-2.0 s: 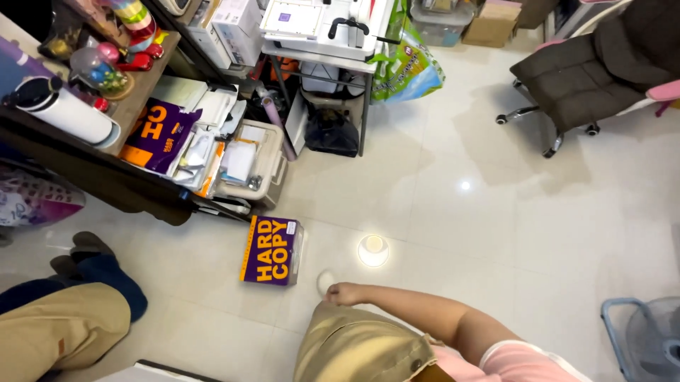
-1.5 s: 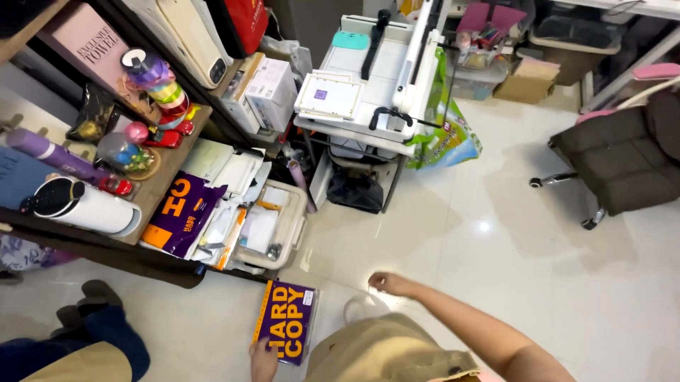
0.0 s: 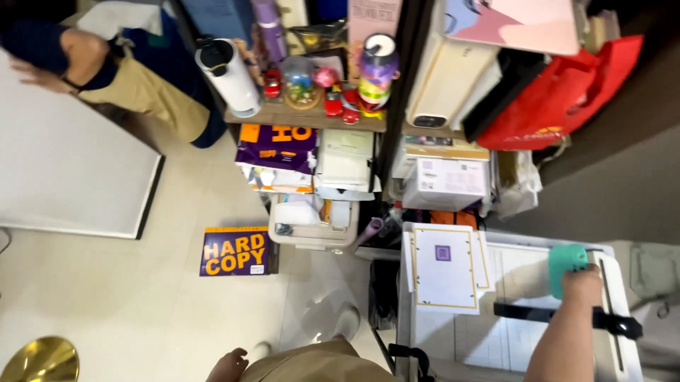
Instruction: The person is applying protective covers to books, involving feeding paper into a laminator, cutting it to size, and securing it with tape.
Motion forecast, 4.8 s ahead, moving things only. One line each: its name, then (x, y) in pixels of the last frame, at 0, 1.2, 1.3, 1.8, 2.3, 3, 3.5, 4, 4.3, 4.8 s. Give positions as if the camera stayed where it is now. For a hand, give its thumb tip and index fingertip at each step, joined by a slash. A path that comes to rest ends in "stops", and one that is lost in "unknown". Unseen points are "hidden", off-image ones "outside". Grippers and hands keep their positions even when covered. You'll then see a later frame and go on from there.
teal corner rounder punch: (567, 270) outside outside outside outside outside outside outside outside outside
left hand: (252, 360)/(252, 353) outside outside outside outside outside outside outside outside outside
right hand: (569, 272)/(584, 269) outside outside outside outside outside outside outside outside outside

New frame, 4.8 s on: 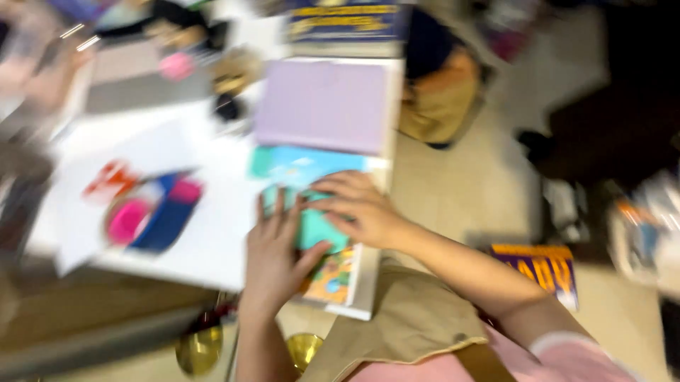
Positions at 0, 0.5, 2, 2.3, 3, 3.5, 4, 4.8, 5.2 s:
teal corner rounder punch: (313, 224) (301, 223) (274, 228) stops
blue and pink tape dispenser: (153, 212) (153, 212) (153, 212) (153, 212) (154, 229) (175, 236) (189, 235) (212, 246) (211, 247)
left hand: (328, 243)/(299, 196) (314, 245)/(277, 192) (158, 272)/(134, 253) (168, 253)/(118, 230) (127, 259)/(127, 254) (150, 247)/(142, 257) (155, 247)/(154, 254) (188, 249)/(186, 255) (186, 250)/(187, 257)
right hand: (326, 216)/(308, 208) (324, 210)/(303, 203) (308, 222)/(281, 190) (187, 175)/(178, 161) (130, 231)/(92, 230) (123, 292)/(78, 276) (132, 268)/(146, 245) (137, 304)/(128, 310) (157, 285)/(138, 296)

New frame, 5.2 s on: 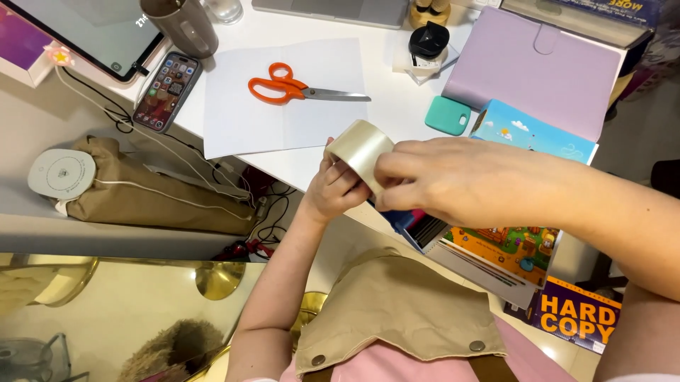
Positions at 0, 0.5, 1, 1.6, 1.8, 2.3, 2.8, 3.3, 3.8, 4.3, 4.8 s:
blue and pink tape dispenser: (377, 180) (387, 175) (387, 180) (380, 179) (382, 181) (397, 203) (383, 180) (388, 179) (384, 175) (403, 171) (411, 166)
left hand: (364, 175)/(366, 182) (369, 174)/(363, 173) (395, 195)/(387, 160) (396, 196)/(389, 169) (392, 193)/(389, 171) (401, 215)/(401, 192) (383, 184)/(378, 177) (380, 177)/(375, 184) (385, 180)/(374, 170) (404, 201)/(403, 186) (436, 195)/(420, 200)
right hand: (414, 199)/(397, 203) (404, 173)/(378, 138) (397, 170)/(402, 172) (444, 187)/(431, 186) (454, 210)/(459, 210) (471, 268)/(485, 262) (455, 251)/(457, 252) (484, 266)/(464, 262) (487, 244)/(477, 245) (486, 224)/(477, 224) (442, 174)/(441, 181)

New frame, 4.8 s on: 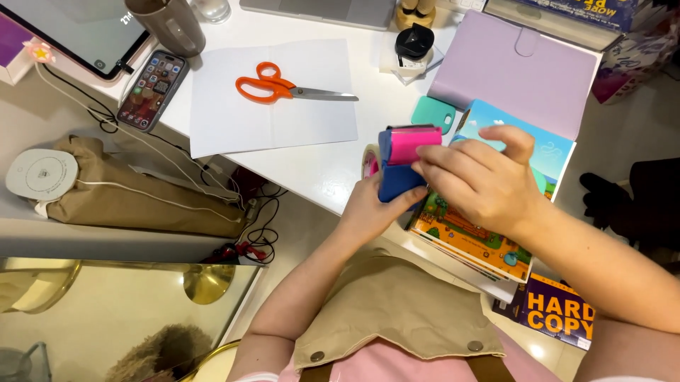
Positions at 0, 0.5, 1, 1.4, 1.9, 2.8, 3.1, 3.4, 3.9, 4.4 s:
blue and pink tape dispenser: (398, 161) (390, 160) (393, 155) (393, 148) (393, 148) (392, 150) (390, 151) (390, 152) (389, 148) (392, 158)
left hand: (423, 189)/(407, 195) (413, 186)/(403, 189) (414, 183)/(403, 181) (413, 178)/(402, 177) (412, 176)/(402, 176) (413, 177)/(403, 178) (413, 176)/(403, 177) (412, 176)/(403, 177) (407, 174)/(401, 177) (410, 188)/(398, 187)
right hand: (427, 165)/(426, 172) (412, 156)/(407, 143) (414, 141)/(410, 135) (424, 125)/(416, 125) (431, 112)/(415, 116) (418, 108)/(413, 113) (407, 122)/(412, 122) (411, 124)/(409, 132) (415, 141)/(393, 126) (427, 163)/(401, 151)

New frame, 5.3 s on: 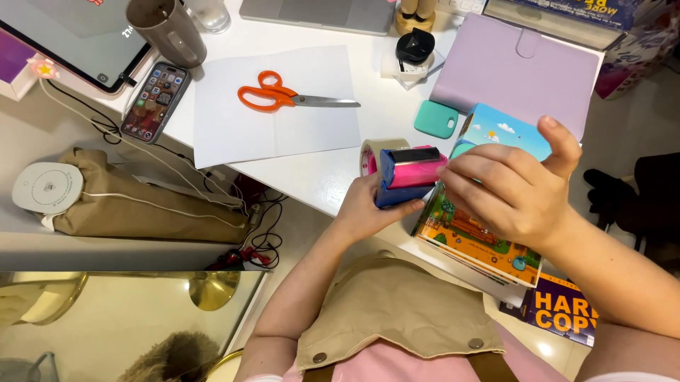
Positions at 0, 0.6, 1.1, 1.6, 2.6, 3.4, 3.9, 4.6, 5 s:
left hand: (420, 203)/(409, 190) (419, 201)/(412, 184) (422, 197)/(411, 187) (421, 192)/(413, 184) (419, 199)/(412, 185) (410, 194)/(408, 183) (420, 206)/(416, 194) (424, 194)/(415, 189) (425, 196)/(416, 191)
right hand: (447, 177)/(450, 178) (430, 170)/(428, 167) (431, 147)/(422, 157) (433, 159)/(426, 162) (424, 167)/(419, 170) (406, 174)/(405, 161) (426, 172)/(430, 175) (427, 174)/(425, 163) (441, 191)/(439, 169)

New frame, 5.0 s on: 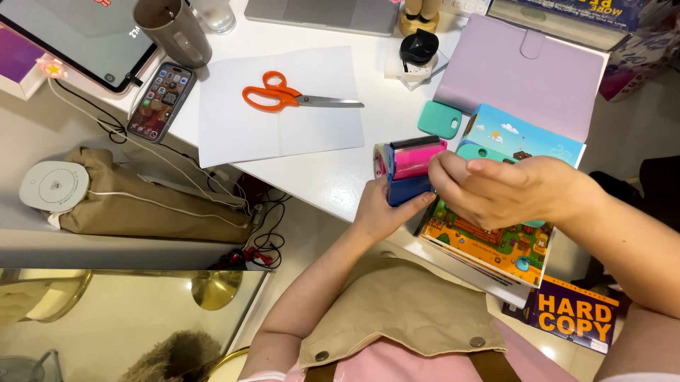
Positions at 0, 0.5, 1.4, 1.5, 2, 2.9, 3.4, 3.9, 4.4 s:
blue and pink tape dispenser: (408, 169) (407, 167) (406, 168) (408, 168) (406, 167) (355, 196) (302, 218) (294, 208) (297, 222)
orange-handled scissors: (294, 98) (294, 98) (294, 98) (294, 98) (294, 98) (294, 98) (301, 91) (301, 86) (285, 25)
left hand: (430, 195)/(421, 191) (429, 193)/(424, 182) (427, 197)/(422, 184) (428, 199)/(423, 186) (425, 197)/(420, 185) (375, 227)/(352, 225) (316, 246)/(290, 250) (315, 231)/(281, 243) (313, 246)/(283, 253)
right hand: (448, 190)/(445, 168) (439, 178)/(442, 169) (431, 161)/(432, 172) (428, 172)/(430, 173) (420, 185)/(403, 164) (416, 123)/(409, 95) (340, 98)/(334, 91) (338, 92)/(332, 85) (320, 31)/(310, 28)

